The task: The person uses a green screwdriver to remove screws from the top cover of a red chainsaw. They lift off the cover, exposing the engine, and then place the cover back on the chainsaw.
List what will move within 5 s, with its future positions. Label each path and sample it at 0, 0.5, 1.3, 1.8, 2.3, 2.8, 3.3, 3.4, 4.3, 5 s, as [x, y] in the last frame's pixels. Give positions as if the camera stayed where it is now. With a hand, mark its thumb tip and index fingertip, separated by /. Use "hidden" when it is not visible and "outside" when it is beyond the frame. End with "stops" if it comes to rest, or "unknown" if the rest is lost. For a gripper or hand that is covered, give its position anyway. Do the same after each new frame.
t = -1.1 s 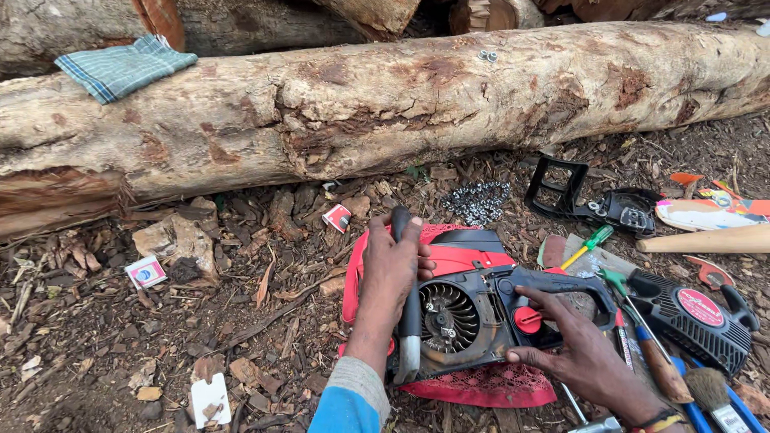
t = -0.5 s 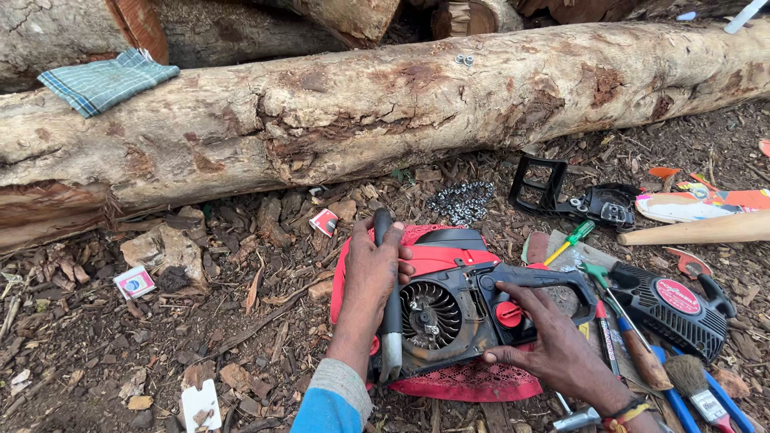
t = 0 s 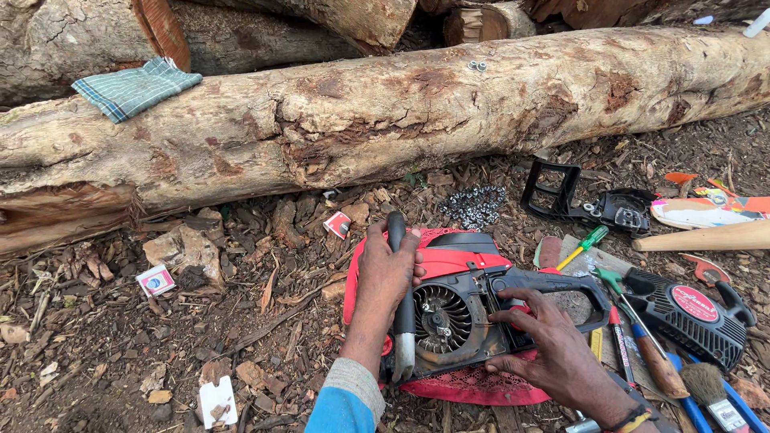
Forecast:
red and black chainsaw: [457, 303] [459, 309] [483, 302] [483, 302] [483, 302] [483, 302] [466, 313] [466, 311] [462, 303] [461, 303]
black ring-shaped fan shroud: [469, 331] [470, 333] [478, 328] [478, 328] [504, 328] [563, 388] [531, 424] stops
left hand: [417, 234]/[396, 224] [422, 236]/[389, 215] [449, 297]/[448, 276] [448, 287]/[445, 273] [469, 277]/[473, 247] [546, 335]/[533, 288] [407, 247]/[392, 248] [409, 241]/[410, 246] [394, 212]/[417, 234] [389, 219]/[411, 237]
right hand: [489, 372]/[489, 316] [493, 369]/[494, 318] [494, 367]/[495, 318] [495, 365]/[497, 313] [549, 346]/[540, 291] [600, 346]/[575, 324] [571, 387]/[571, 379] [583, 357]/[583, 363] [542, 315]/[520, 351] [537, 316]/[520, 341]

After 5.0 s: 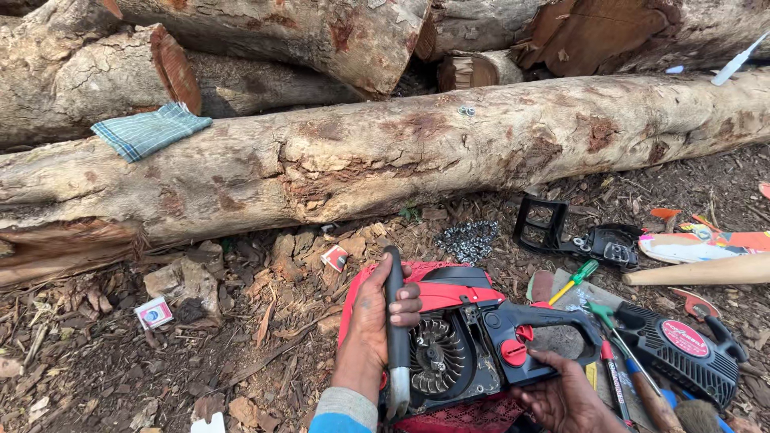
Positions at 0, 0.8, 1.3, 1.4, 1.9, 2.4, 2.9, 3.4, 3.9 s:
red and black chainsaw: [455, 337] [438, 262] [443, 284] [444, 285] [442, 308] stops
black ring-shaped fan shroud: outside outside outside outside outside [517, 371] [528, 383] [531, 390] [540, 394]
metal T-shaped socket wrench: outside outside [563, 404] outside [672, 428] [682, 417] [694, 429] [602, 427] [581, 427]
left hand: [385, 254]/[405, 271] [436, 252]/[429, 275] [435, 285]/[432, 312] [443, 297]/[434, 323] outside/[558, 432] [520, 374]/[523, 386] [500, 346]/[511, 363] [489, 354]/[497, 361] [495, 348]/[506, 365]
right hand: [532, 351]/[516, 377] [518, 305]/[506, 319] [553, 412]/[570, 405] [557, 402]/[575, 405] [628, 390]/[628, 382] [640, 367]/[620, 362] [654, 375]/[636, 367] [587, 403]/[581, 381] [570, 405]/[566, 386]

